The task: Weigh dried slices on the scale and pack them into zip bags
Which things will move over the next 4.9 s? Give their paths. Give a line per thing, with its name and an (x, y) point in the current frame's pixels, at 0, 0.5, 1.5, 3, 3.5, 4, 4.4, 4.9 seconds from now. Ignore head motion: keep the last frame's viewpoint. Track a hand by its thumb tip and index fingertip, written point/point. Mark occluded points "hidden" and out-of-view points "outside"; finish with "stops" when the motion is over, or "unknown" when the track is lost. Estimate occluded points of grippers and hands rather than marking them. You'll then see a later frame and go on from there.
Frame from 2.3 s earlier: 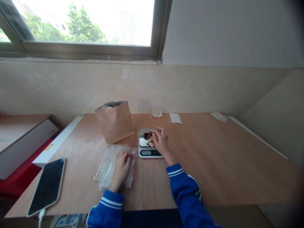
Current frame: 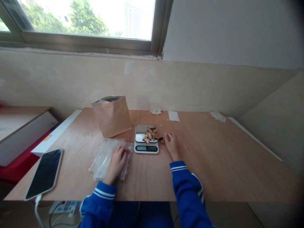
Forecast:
brown kraft paper pouch: (113, 117) (113, 117) (114, 122) (118, 133) stops
small clump of pale dried slices: (147, 139) (147, 139) (171, 139) (172, 147) stops
left hand: (126, 151)/(129, 152) (108, 145)/(115, 144) (100, 116)/(100, 114) (109, 142)/(109, 142) (109, 144)/(109, 144) (109, 143)/(110, 141) (110, 143)/(111, 142) (112, 141)/(111, 138)
right hand: (165, 134)/(165, 139) (167, 134)/(165, 137) (168, 142)/(171, 142) unknown

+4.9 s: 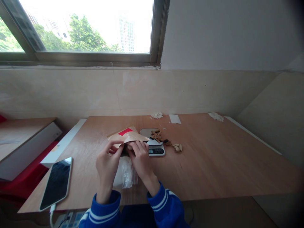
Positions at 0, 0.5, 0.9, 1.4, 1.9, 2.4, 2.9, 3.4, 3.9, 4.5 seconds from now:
brown kraft paper pouch: (127, 137) (126, 136) (125, 136) (127, 138) (127, 137) (127, 136) (125, 134) (119, 124) (117, 122) (117, 122)
clear zip bag: (125, 172) (125, 172) (125, 172) (125, 172) (125, 172) (125, 172) (125, 172) (125, 172) (125, 172) (127, 161)
large pale dried slice: hidden (134, 141) (142, 138) (147, 137) stops
left hand: (123, 145)/(121, 143) (121, 142)/(120, 141) (120, 141)/(119, 140) (120, 143)/(119, 142) (121, 144)/(121, 143) (122, 145)/(121, 144) (118, 137)/(116, 137) (107, 124)/(101, 122) (113, 138)/(115, 138) (132, 158)/(131, 163)
right hand: (128, 147)/(126, 144) (137, 145)/(138, 143) (145, 143)/(149, 139) (148, 141)/(144, 142) (135, 160)/(127, 157) (129, 154)/(120, 148) (132, 152)/(123, 145) (149, 161)/(145, 154) (166, 165)/(162, 160) (158, 166)/(153, 166)

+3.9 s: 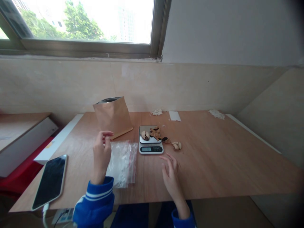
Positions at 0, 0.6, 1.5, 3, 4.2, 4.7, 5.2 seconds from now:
clear zip bag: (123, 163) (123, 162) (139, 153) (121, 145) stops
large pale dried slice: (145, 135) (145, 135) (145, 135) (145, 135) (143, 134) (130, 133) (124, 140)
bunch of tan dried slices: (155, 134) (155, 134) (155, 134) (148, 131) (128, 148) stops
left hand: (109, 137)/(112, 136) (129, 157)/(128, 162) unknown
right hand: (164, 164)/(160, 159) (156, 166)/(151, 165) (149, 152)/(148, 160) (150, 137)/(155, 130) (142, 138)/(140, 134) (130, 133)/(133, 131) (151, 130)/(151, 125)

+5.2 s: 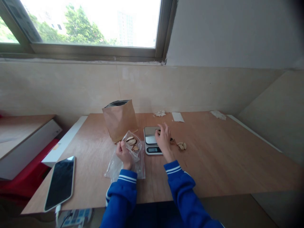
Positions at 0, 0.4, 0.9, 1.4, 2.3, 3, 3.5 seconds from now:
clear zip bag: (133, 146) (133, 146) (134, 146) (132, 147) (151, 145) (156, 154) (158, 160)
large pale dried slice: (132, 141) (132, 141) (132, 141) hidden hidden (149, 154) (151, 161)
bunch of tan dried slices: (135, 148) (135, 149) (135, 149) hidden hidden (158, 158) (159, 164)
brown dried slice pieces: (159, 132) (158, 132) (140, 134) hidden hidden (161, 152) (162, 159)
left hand: (122, 142)/(125, 149) (122, 142)/(125, 148) (123, 142)/(126, 149) (125, 143)/(128, 150) (128, 145)/(131, 145) (143, 147)/(146, 148) (144, 149)/(147, 149)
right hand: (158, 131)/(157, 126) (160, 134)/(158, 131) (144, 132)/(143, 130) (130, 139)/(129, 139) (163, 142)/(157, 141) (174, 147)/(167, 149) (174, 150)/(169, 148)

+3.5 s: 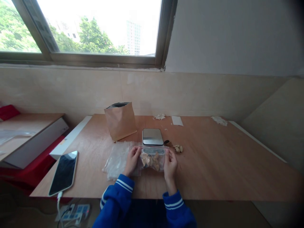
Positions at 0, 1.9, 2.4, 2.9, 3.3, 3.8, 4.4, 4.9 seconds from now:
right hand: (167, 151)/(165, 149) (165, 152)/(164, 150) (165, 152)/(163, 149) (163, 152)/(162, 150) stops

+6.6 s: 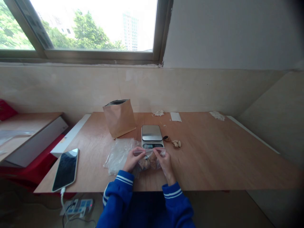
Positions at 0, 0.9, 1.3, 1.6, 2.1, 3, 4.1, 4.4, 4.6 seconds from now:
clear zip bag: (149, 160) (149, 162) (148, 162) (149, 162) (152, 161) (147, 160) (143, 159) (139, 158) (137, 158)
bunch of tan dried slices: (150, 164) (149, 166) (149, 166) (149, 166) (150, 163) (146, 162) (141, 159) (135, 157) (134, 158)
left hand: (146, 152)/(145, 152) (147, 154)/(145, 153) (147, 153)/(146, 154) (147, 153)/(147, 153) (150, 152)/(151, 154) (146, 152)/(147, 152) (138, 148)/(140, 148) (132, 143)/(134, 145) (130, 142)/(133, 145)
right hand: (155, 149)/(154, 149) (151, 152)/(150, 153) (150, 153)/(149, 154) (151, 152)/(149, 154) (164, 152)/(159, 149) (151, 152)/(151, 154) (148, 150)/(145, 152) (146, 149)/(146, 156) (146, 150)/(146, 157)

